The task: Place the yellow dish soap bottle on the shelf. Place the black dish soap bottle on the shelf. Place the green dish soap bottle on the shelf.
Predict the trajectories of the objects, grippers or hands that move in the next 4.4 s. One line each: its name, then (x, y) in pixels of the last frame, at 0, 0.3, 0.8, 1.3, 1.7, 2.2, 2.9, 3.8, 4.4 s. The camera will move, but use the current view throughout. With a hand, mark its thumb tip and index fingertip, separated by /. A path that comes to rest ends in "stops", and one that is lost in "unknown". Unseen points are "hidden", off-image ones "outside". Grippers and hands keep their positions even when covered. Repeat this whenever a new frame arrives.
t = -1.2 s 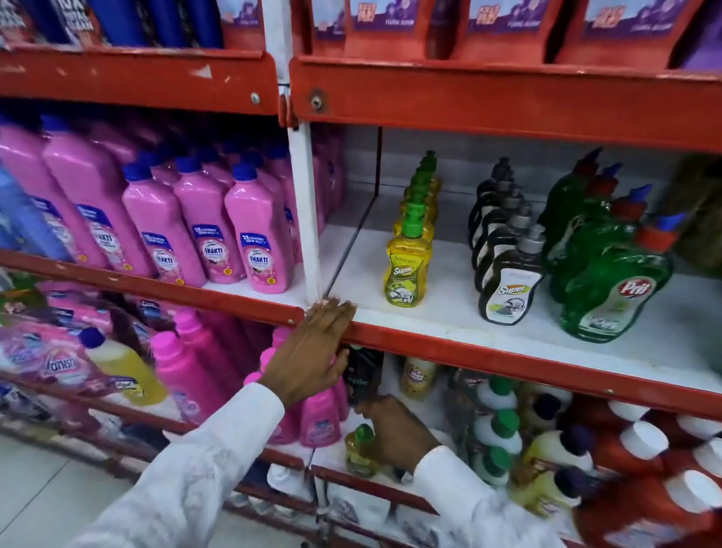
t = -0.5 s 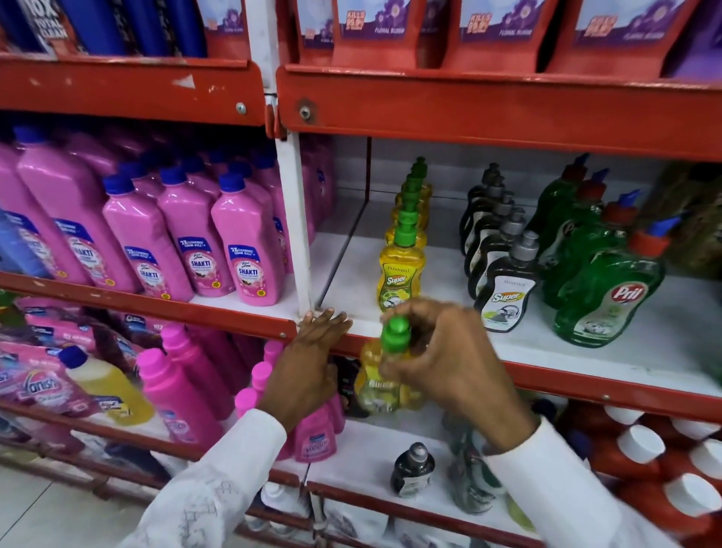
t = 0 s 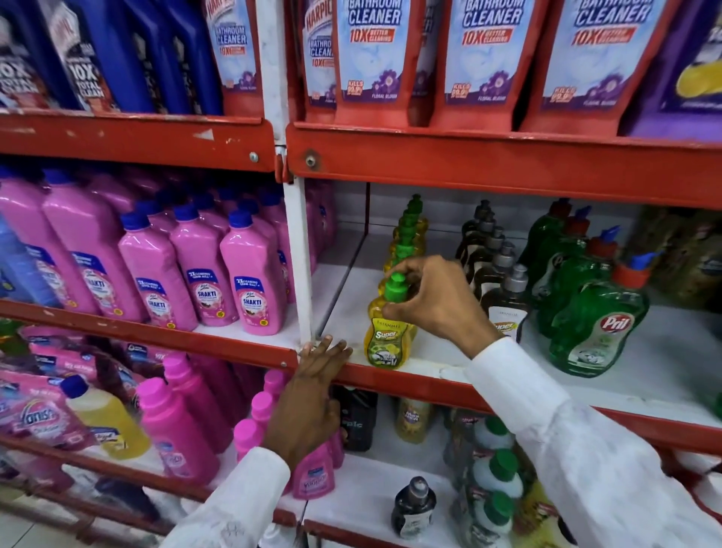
black dish soap bottle with grey cap: (413, 510) (413, 510) (413, 510) (421, 507) (520, 393) (494, 341) (485, 337) stops
green Pril dish soap bottle: hidden hidden outside outside outside outside outside (686, 341) (624, 351)
left hand: (325, 401)/(350, 346) (344, 414)/(347, 347) (411, 413)/(428, 376) (404, 412)/(430, 373) (411, 411)/(430, 374) (416, 417)/(434, 373) (548, 456)/(562, 400) (554, 444)/(559, 401) (578, 399)/(572, 360)
right hand: (380, 311)/(388, 279) (381, 306)/(386, 270) (443, 470)/(440, 442) (425, 508)/(418, 483) (525, 378)/(534, 333) (496, 315)/(506, 284) (684, 390)/outside (595, 348)/(668, 337) (639, 358)/(672, 343)

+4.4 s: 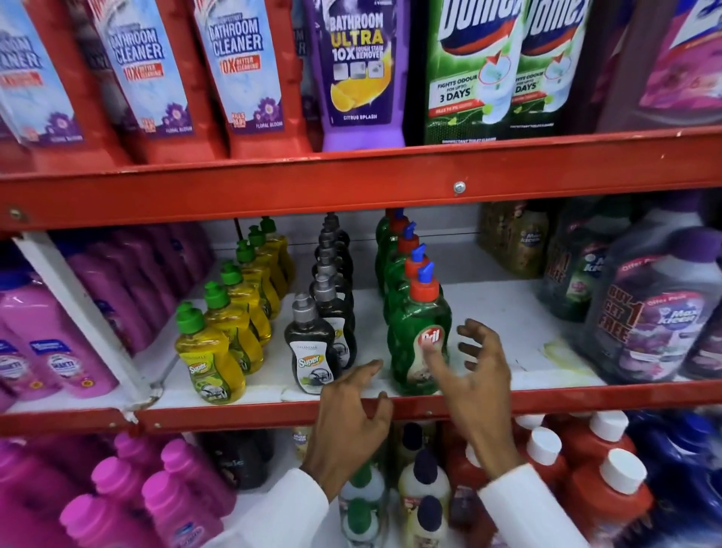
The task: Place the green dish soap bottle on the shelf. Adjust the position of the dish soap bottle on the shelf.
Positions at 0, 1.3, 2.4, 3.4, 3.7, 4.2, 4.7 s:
black dish soap bottle with grey cap: (311, 350) (311, 350) (332, 355) stops
left hand: (387, 395)/(384, 357) (359, 395)/(356, 377) (319, 383)/(312, 357) (165, 386)/(153, 369) (203, 392)/(202, 366) (206, 393)/(201, 365) (205, 395)/(196, 361)
right hand: (421, 346)/(462, 323) (434, 384)/(440, 380) (356, 374)/(352, 354) (250, 390)/(245, 365) (225, 380)/(219, 364) (232, 380)/(242, 356) (233, 377)/(241, 356)

